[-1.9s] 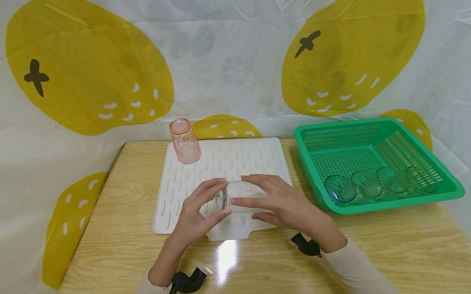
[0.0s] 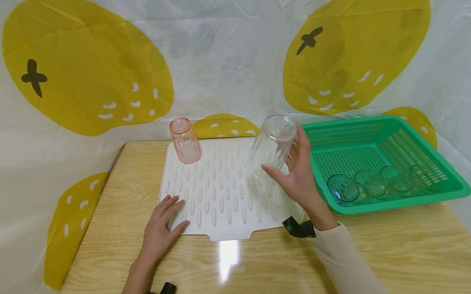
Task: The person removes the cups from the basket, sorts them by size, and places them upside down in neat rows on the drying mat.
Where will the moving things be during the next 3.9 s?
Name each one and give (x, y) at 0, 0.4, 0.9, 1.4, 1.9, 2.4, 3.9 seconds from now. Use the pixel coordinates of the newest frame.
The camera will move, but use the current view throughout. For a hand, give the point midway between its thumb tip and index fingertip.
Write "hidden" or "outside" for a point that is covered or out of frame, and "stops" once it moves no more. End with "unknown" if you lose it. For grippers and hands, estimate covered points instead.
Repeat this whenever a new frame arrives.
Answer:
tall clear glass: (271, 147) (266, 137) (261, 132) (255, 128) (251, 132) (250, 135) (250, 136)
left hand: (189, 213) (190, 216) (182, 217) (178, 221) stops
right hand: (284, 146) (279, 135) (271, 129) (266, 124) (260, 128) (257, 132) (259, 134)

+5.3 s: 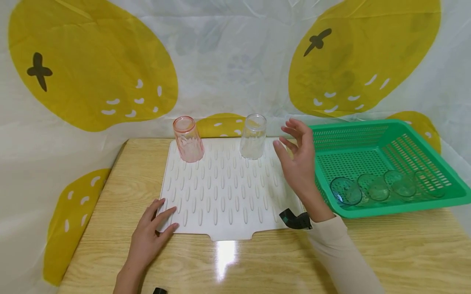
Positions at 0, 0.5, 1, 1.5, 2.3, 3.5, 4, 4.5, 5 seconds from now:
small blue glass: (345, 192) (345, 192) (345, 192) (345, 192) (344, 191) (344, 189) (348, 182) (349, 175) (330, 170)
right hand: (288, 131) (302, 146) (331, 159) (345, 169) (341, 189) (341, 187) (351, 182) (355, 175) (339, 169)

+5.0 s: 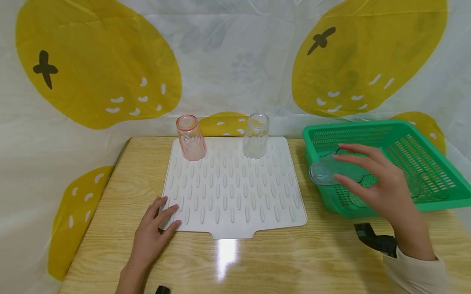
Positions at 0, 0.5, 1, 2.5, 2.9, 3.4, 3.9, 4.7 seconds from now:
small blue glass: (333, 170) (301, 174) (278, 174) (246, 189) (243, 191) (242, 195) (243, 198) (242, 201)
left hand: (181, 216) (202, 211) (222, 197) (241, 196) (238, 197) stops
right hand: (342, 170) (314, 172) (290, 170) (262, 185) (261, 189) (255, 201) (248, 205) (242, 211)

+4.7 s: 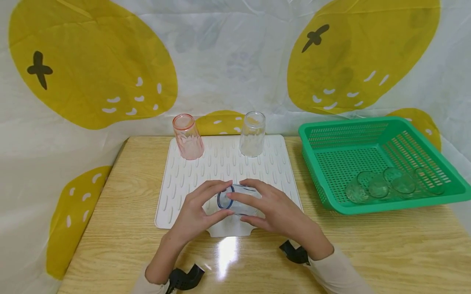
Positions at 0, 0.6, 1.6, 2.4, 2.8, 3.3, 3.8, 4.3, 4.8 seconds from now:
small blue glass: (238, 199) (237, 190) (221, 177) (192, 171) (184, 170) (178, 173) stops
left hand: (236, 199) (208, 199) (170, 221) stops
right hand: (239, 210) (243, 199) (228, 183) (197, 174) (187, 173) (181, 175) stops

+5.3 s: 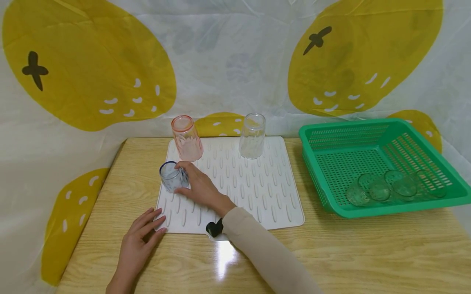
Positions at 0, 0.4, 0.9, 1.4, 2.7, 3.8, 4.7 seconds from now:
right hand: (179, 179) (178, 180) (179, 180) (180, 176) (256, 166) (350, 167) (363, 181)

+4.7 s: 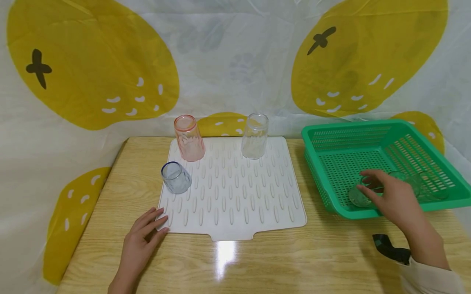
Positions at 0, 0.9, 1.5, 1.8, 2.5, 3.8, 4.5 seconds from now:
light green glass: (363, 192) (358, 187) (360, 179) (360, 172) (345, 163) (292, 162) (247, 196)
right hand: (366, 182) (362, 187) (371, 180) (374, 176) (364, 163) (317, 168) (271, 202)

